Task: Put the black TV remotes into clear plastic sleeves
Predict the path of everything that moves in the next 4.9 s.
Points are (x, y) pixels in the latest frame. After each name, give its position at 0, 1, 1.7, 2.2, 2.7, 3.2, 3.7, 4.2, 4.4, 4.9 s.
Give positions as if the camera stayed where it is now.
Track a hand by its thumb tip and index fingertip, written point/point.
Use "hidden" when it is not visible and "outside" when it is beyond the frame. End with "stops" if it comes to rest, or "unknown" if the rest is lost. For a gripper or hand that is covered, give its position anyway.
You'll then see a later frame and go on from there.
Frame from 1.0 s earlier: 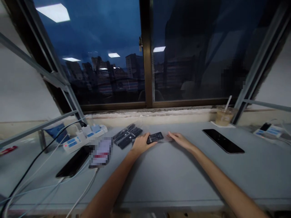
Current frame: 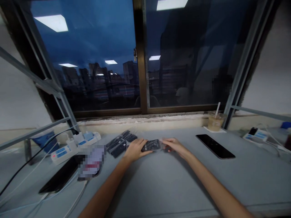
black TV remote: (146, 146) (146, 146) (147, 146) (159, 135) (167, 135) (175, 136) stops
black TV remote: (124, 147) (124, 147) (124, 147) (124, 147) (124, 147) (124, 147) (124, 147) (123, 148) (127, 149) (133, 151)
clear plastic sleeve: (152, 145) (148, 146) (149, 147) (145, 139) (147, 149) (151, 161) (148, 157) (142, 159) stops
clear plastic sleeve: (125, 145) (125, 145) (125, 145) (125, 145) (125, 145) (125, 145) (125, 145) (127, 146) (134, 145) (142, 147)
left hand: (152, 152)/(148, 143) (147, 151)/(147, 143) (147, 152)/(147, 142) (139, 145)/(139, 138) (144, 147)/(137, 150) (153, 158)/(149, 155) (142, 157)/(139, 156) (135, 147)/(129, 140) (138, 149)/(135, 142) (143, 151)/(142, 144)
right hand: (161, 141)/(159, 144) (158, 144)/(157, 145) (159, 146)/(158, 147) (172, 131)/(168, 132) unknown

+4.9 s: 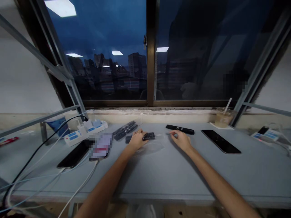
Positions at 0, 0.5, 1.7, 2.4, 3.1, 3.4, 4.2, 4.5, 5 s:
black TV remote: (140, 137) (143, 132) (147, 136) (148, 134) (156, 130) (163, 131) (174, 132) (172, 132) (177, 131)
clear plastic sleeve: (147, 136) (149, 131) (154, 136) (153, 134) (148, 131) (142, 132) (146, 144) (147, 146) hidden
left hand: (148, 140)/(147, 134) (150, 136)/(150, 128) (155, 142)/(157, 134) (156, 139)/(157, 130) (150, 136)/(152, 126) (145, 134)/(146, 126) (159, 156)/(158, 143) (158, 152)/(158, 147) (136, 132)/(134, 128)
right hand: (172, 136)/(169, 134) (168, 131)/(166, 132) (163, 137)/(160, 138) (165, 136)/(161, 136) (168, 131)/(166, 129) unknown

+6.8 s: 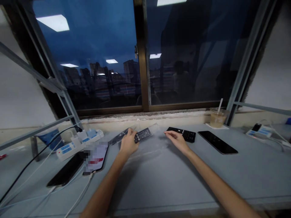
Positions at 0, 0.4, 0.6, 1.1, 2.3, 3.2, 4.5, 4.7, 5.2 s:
black TV remote: (137, 137) (139, 139) (139, 141) (143, 141) (178, 133) (168, 138) (173, 137) (175, 137) (180, 135)
black TV remote: (119, 137) (119, 137) (119, 137) (119, 137) (119, 137) (119, 137) (122, 135) (124, 136) (126, 139)
clear plastic sleeve: (143, 134) (146, 135) (146, 139) (150, 141) (139, 146) (150, 147) hidden hidden hidden
clear plastic sleeve: (121, 136) (121, 136) (121, 136) (121, 136) (121, 136) (121, 136) (125, 133) (127, 134) (130, 137)
left hand: (135, 141)/(137, 135) (139, 144)/(140, 137) (142, 145)/(141, 138) (148, 147)/(148, 138) (146, 145)/(143, 139) (156, 156)/(158, 145) (122, 142)/(123, 138) (121, 143)/(124, 137) (128, 143)/(124, 140)
right hand: (168, 134)/(165, 134) (167, 132)/(164, 131) (166, 134)/(162, 135) (162, 140)/(159, 139) (192, 126)/(186, 124) (171, 144)/(172, 139) (173, 138)/(170, 137) (173, 138)/(169, 137) (170, 140)/(166, 140)

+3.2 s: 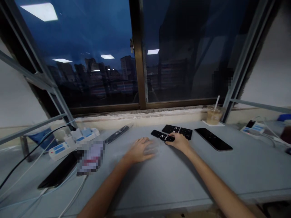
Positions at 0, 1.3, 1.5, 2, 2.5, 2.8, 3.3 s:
black TV remote: (164, 137) (170, 135) (172, 135) (178, 135) stops
black TV remote: (117, 134) (118, 134) (119, 135) (122, 138) (133, 134) (135, 137) (136, 135)
clear plastic sleeve: (119, 133) (121, 131) (123, 133) (126, 136) (138, 132) (143, 135) (143, 133)
left hand: (152, 154)/(155, 144) (118, 141)/(119, 137) (117, 142)/(120, 135) (124, 141)/(120, 139) (132, 138)/(131, 133) (136, 141)/(135, 136) (136, 139)/(135, 133)
right hand: (168, 142)/(169, 137) (169, 136)/(166, 135) (169, 136)/(166, 135) (167, 138)/(163, 138) (163, 133)/(160, 128) (162, 133)/(159, 132) (163, 130)/(160, 132)

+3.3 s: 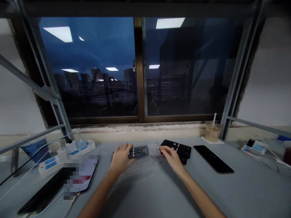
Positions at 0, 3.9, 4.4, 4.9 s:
black TV remote: (132, 153) (161, 159) (150, 166) (145, 159)
clear plastic sleeve: (140, 151) (162, 159) (152, 164) (148, 158)
right hand: (161, 148)/(158, 149) (173, 149)/(173, 152) (165, 150)/(164, 154) (161, 150)/(160, 152)

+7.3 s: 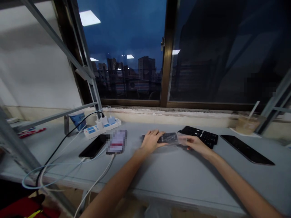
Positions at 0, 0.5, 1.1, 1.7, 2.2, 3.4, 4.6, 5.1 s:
black TV remote: (160, 139) (165, 141) (166, 140) (166, 137) (182, 133) (188, 133) (182, 137) (182, 134)
clear plastic sleeve: (167, 139) (170, 141) (169, 140) (168, 138) (164, 136) (158, 134) (159, 124) (152, 134)
left hand: (168, 144)/(165, 134) (173, 148)/(169, 137) (171, 146)/(169, 134) (166, 144)/(166, 132) (165, 141)/(160, 133) (159, 137)/(158, 135) (160, 127)/(165, 126) (159, 140)/(165, 136)
right hand: (180, 142)/(177, 138) (182, 137)/(179, 137) (181, 138)/(177, 138) (181, 137)/(177, 137) (198, 126)/(195, 128) (193, 131)/(197, 129) (184, 145)/(184, 137) (185, 140)/(183, 132)

